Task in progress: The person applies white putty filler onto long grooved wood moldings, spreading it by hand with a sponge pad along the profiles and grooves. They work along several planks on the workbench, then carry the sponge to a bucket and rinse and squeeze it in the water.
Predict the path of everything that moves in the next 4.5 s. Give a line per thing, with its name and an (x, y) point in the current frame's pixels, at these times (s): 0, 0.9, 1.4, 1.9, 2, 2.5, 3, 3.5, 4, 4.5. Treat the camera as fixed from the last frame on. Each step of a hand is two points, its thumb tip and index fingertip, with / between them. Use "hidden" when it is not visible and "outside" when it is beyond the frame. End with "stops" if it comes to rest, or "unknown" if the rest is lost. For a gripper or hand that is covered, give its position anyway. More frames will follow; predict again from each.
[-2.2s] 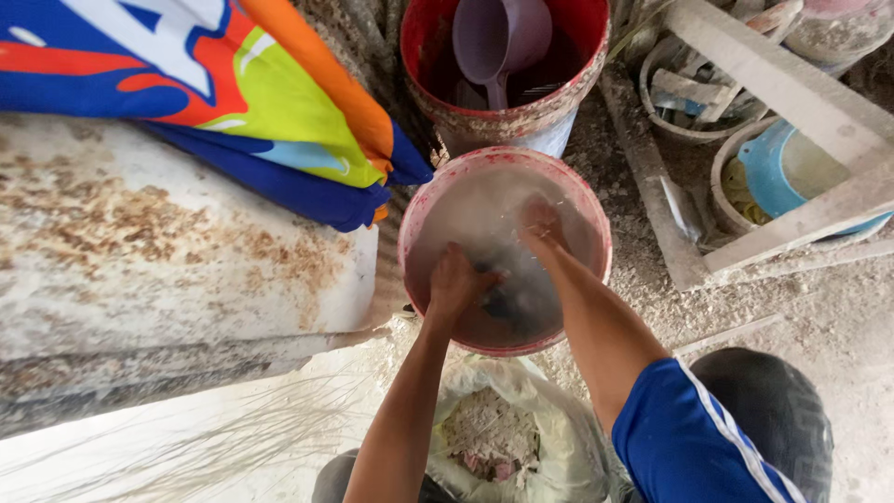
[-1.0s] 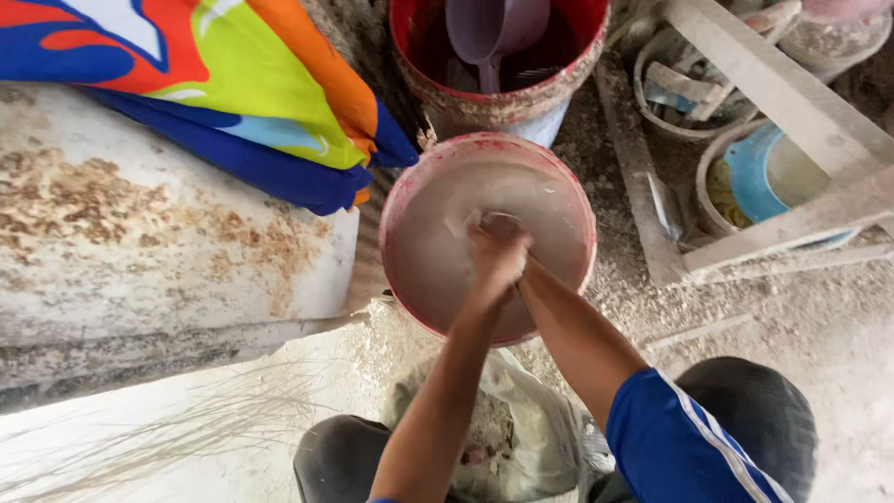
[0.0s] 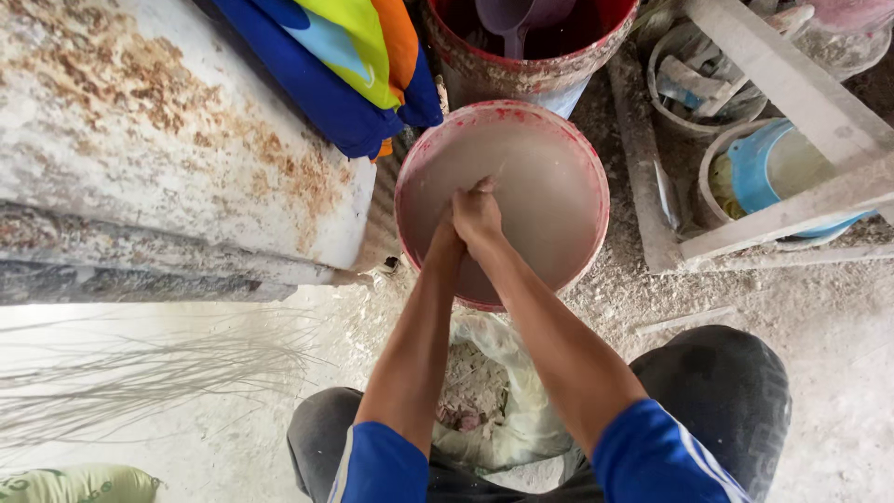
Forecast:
left hand: (497, 168)/(504, 164) (505, 162)/(505, 167) (520, 188)/(485, 146) (526, 186)/(508, 171) (523, 175)/(501, 161) (509, 162)/(504, 176) (495, 141)/(490, 146) (528, 150)/(521, 158) (511, 139)/(517, 158) (490, 160)/(472, 161)
right hand: (446, 171)/(476, 172) (438, 176)/(448, 136) (496, 250)/(483, 223) (478, 211)/(461, 211) (481, 193)/(465, 191) (471, 171)/(449, 164) (468, 155)/(463, 171) (481, 135)/(458, 160) (473, 151)/(467, 184) (457, 177)/(451, 189)

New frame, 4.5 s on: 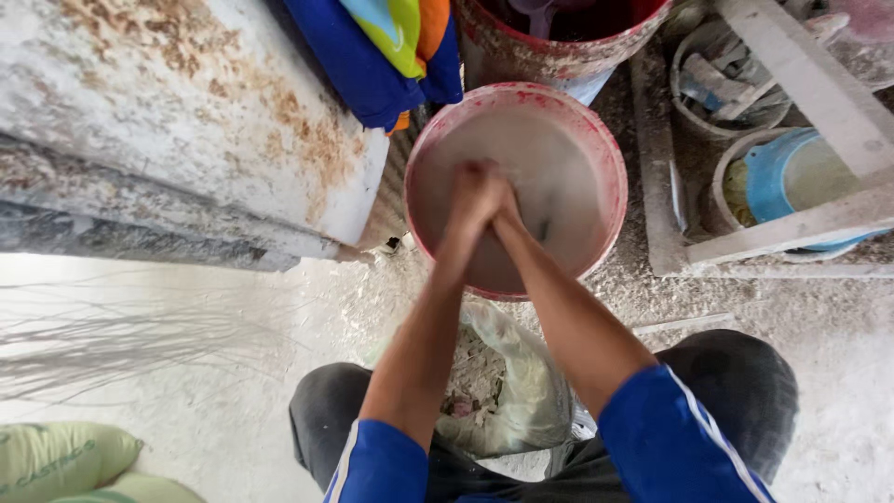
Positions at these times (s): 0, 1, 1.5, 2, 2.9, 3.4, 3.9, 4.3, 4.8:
dark rectangular sponge pad: (545, 229) (545, 229) hidden hidden hidden (533, 197) (499, 196) (499, 227) (534, 189)
left hand: (501, 147)/(483, 147) (518, 146)/(502, 132) (517, 227)/(529, 198) (528, 209)/(526, 167) (503, 206)/(515, 178) (510, 191)/(489, 156) (501, 139)/(480, 159) (483, 157)/(467, 172) (516, 171)/(476, 135)
right hand: (465, 161)/(458, 173) (502, 113)/(481, 142) (507, 146)/(512, 147) (506, 140)/(500, 155) (534, 136)/(550, 142) (522, 176)/(539, 182) (502, 162)/(516, 172) (480, 160)/(486, 170) (519, 121)/(515, 145)

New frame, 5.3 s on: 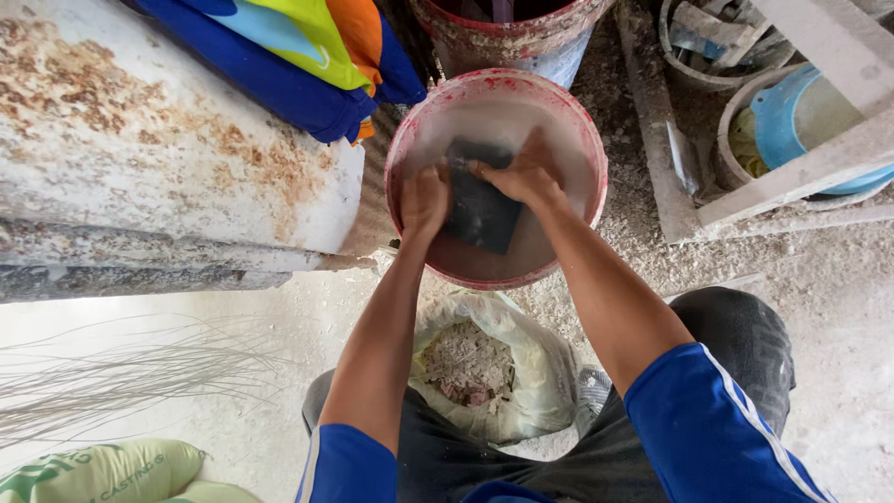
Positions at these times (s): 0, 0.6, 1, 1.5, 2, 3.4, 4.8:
dark rectangular sponge pad: (481, 197) (489, 215) (494, 203) (495, 173) (486, 206) (488, 189) (512, 208)
left hand: (450, 147)/(445, 170) (485, 153)/(460, 155) (507, 147)/(480, 119) (499, 166)/(436, 137) (458, 132)/(455, 156) (461, 135)/(479, 154) (519, 181)/(466, 167)
right hand: (462, 157)/(526, 125) (489, 134)/(495, 156) (502, 115)/(505, 137) (531, 103)/(542, 125) (444, 165)/(475, 134) (478, 220)/(463, 141) (503, 130)/(507, 146)

